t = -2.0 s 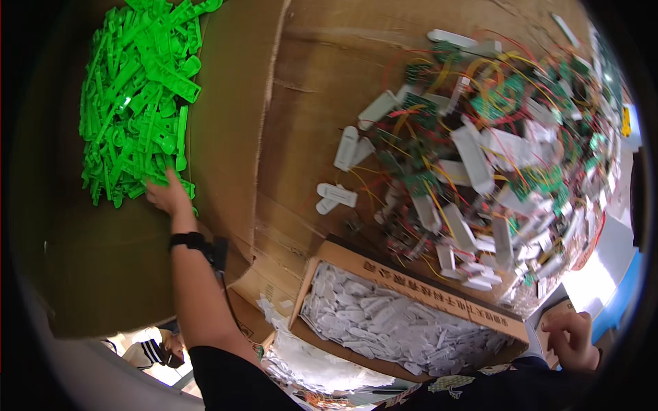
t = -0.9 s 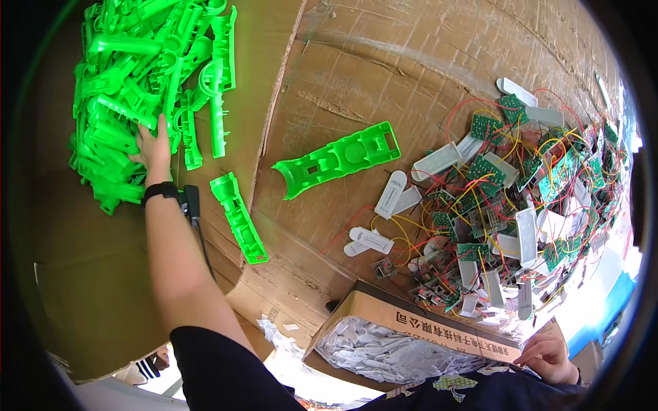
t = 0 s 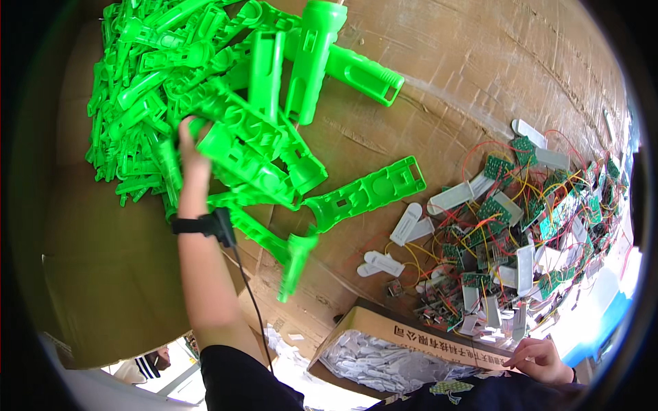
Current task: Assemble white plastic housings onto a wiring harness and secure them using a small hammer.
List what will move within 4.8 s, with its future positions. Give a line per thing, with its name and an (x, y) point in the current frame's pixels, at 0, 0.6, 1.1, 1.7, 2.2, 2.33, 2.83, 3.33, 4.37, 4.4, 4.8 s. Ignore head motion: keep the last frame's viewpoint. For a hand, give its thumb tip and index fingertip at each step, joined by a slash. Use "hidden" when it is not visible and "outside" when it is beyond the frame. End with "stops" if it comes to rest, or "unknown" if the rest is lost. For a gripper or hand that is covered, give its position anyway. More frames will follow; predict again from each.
heap of green plastic shells: (200, 113) (233, 109) (297, 119) (313, 119) (337, 118) (345, 118) (367, 142) (372, 145) (402, 147) (403, 145) (359, 131)
left hand: (210, 126)/(200, 118) (209, 68)/(186, 60) (168, 102)/(144, 94) (263, 109)/(248, 92) (240, 30)/(229, 20) (307, 48)/(283, 25) (144, 106)/(119, 106) (237, 123)/(222, 108) (170, 117)/(150, 116) (172, 117)/(151, 114) (258, 135)/(243, 97)
right hand: (516, 365)/(508, 366) (520, 365)/(511, 364) (523, 356)/(515, 354) (515, 356)/(507, 354) (518, 352)/(512, 350) (513, 352)/(507, 350) (511, 346)/(505, 344) (512, 337)/(507, 341) (513, 330)/(508, 332) (512, 330)/(508, 332) (510, 328)/(504, 338)

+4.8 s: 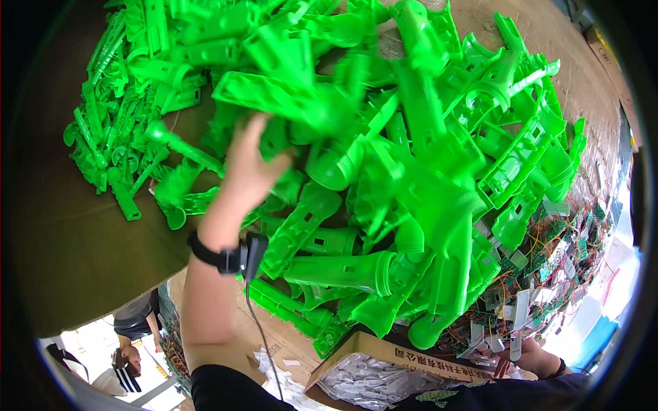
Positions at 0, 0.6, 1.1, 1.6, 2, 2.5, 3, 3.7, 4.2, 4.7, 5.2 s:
heap of green plastic shells: (396, 170) (409, 159) (435, 172) (427, 176) (423, 175) (435, 175) (450, 171) (465, 159) (433, 172) (430, 174) (441, 167)
left hand: (285, 154)/(276, 112) (271, 28)/(264, 14) (481, 90)/(455, 54) (188, 106)/(184, 107) (329, 124)/(307, 98) (179, 129)/(160, 137) (234, 17)/(240, 24) (430, 94)/(417, 72) (199, 92)/(179, 94) (247, 111)/(226, 108) (249, 36)/(242, 26)
right hand: (501, 353)/(496, 361) (498, 361)/(491, 359) (498, 357)/(489, 354) (499, 360)/(493, 355) (499, 358)/(497, 350) (499, 358)/(494, 351) (497, 361)/(491, 356) (493, 363)/(481, 361) (495, 368)/(488, 359) (494, 365)/(487, 358) (493, 366)/(480, 361)

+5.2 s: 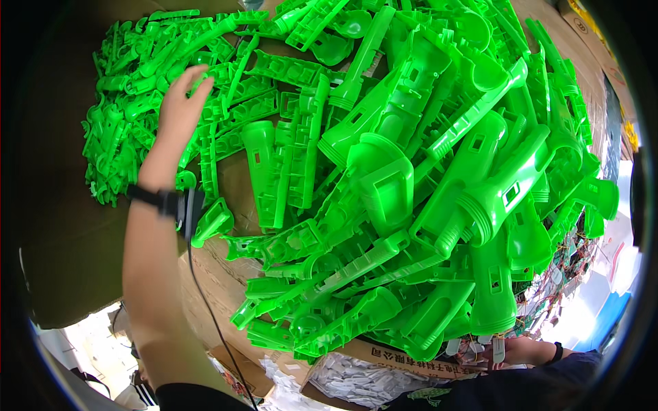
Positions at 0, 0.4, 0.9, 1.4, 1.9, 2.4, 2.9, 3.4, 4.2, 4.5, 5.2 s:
heap of green plastic shells: (411, 175) (420, 175) (396, 177) (357, 203) (333, 214) (340, 212) (342, 211) (370, 189) (363, 196) (350, 198) (383, 175)
left hand: (212, 82)/(207, 71) (263, 71)/(253, 66) (234, 116)/(240, 103) (244, 182)/(224, 148) (192, 149)/(180, 130) (224, 182)/(221, 169) (267, 178)/(270, 156) (254, 87)/(234, 75) (168, 162)/(155, 170) (249, 173)/(234, 152) (237, 84)/(230, 84)
right hand: (489, 360)/(477, 355) (491, 361)/(484, 355) (551, 347)/(536, 349) (317, 47)/(315, 29) (423, 41)/(389, 33) outside (575, 146)/(553, 116) (597, 173)/(583, 161) (592, 169)/(580, 161) (581, 171)/(568, 163) (587, 168)/(574, 160)

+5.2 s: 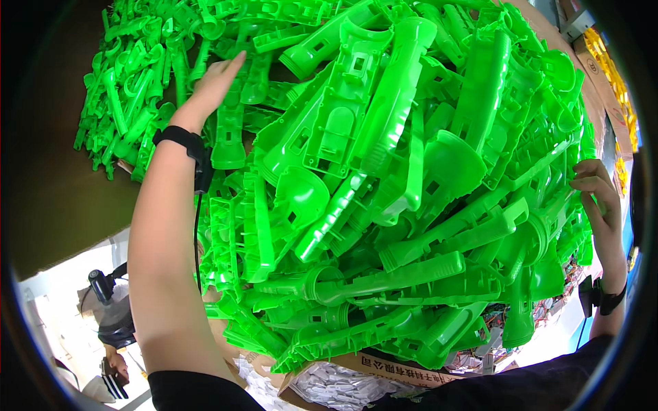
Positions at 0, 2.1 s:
heap of green plastic shells: (396, 180) (385, 270)
left hand: (240, 57)/(230, 58) (428, 223)/(406, 150)
right hand: (587, 200)/(578, 191) (450, 103)/(419, 58)

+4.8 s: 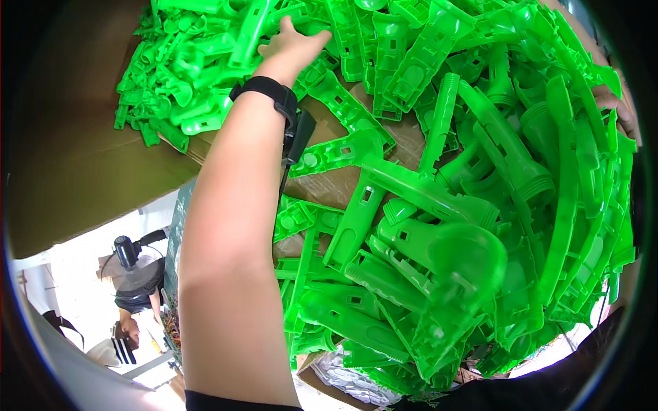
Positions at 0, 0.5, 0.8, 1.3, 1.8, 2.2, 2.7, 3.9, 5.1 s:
heap of green plastic shells: (452, 190) (460, 199) (468, 192) (481, 158) (512, 155) (502, 159) (471, 183) (465, 190) (453, 187)
left hand: (326, 37)/(288, 24) (376, 32)/(354, 33) (468, 17)/outside (313, 16)/outside outside outside (326, 46)/(304, 34) (498, 110)/(476, 57) (256, 89)/(243, 89)
right hand: (611, 122)/(600, 92) (599, 117)/(593, 88) (597, 91)/(589, 79) unknown

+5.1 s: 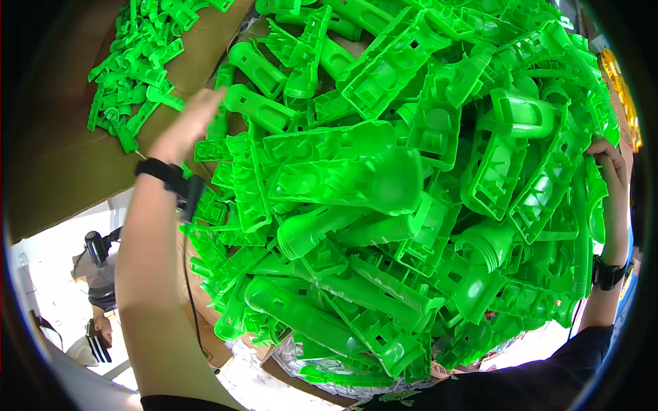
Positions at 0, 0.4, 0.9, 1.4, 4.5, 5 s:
large brown cardboard box: (108, 108) (108, 108) (107, 104) (92, 110) (139, 43) (107, 30)
heap of green plastic shells: (406, 185) (408, 199) (400, 179) stops
left hand: (215, 83)/(204, 83) (483, 165)/(449, 76) (206, 108)/(187, 110) (190, 99)/(188, 97) (261, 98)/(257, 107) (104, 242)/(107, 221)
right hand: (602, 151)/(592, 149) (599, 149)/(591, 150) (599, 151)/(591, 153) (588, 148)/(578, 144) unknown

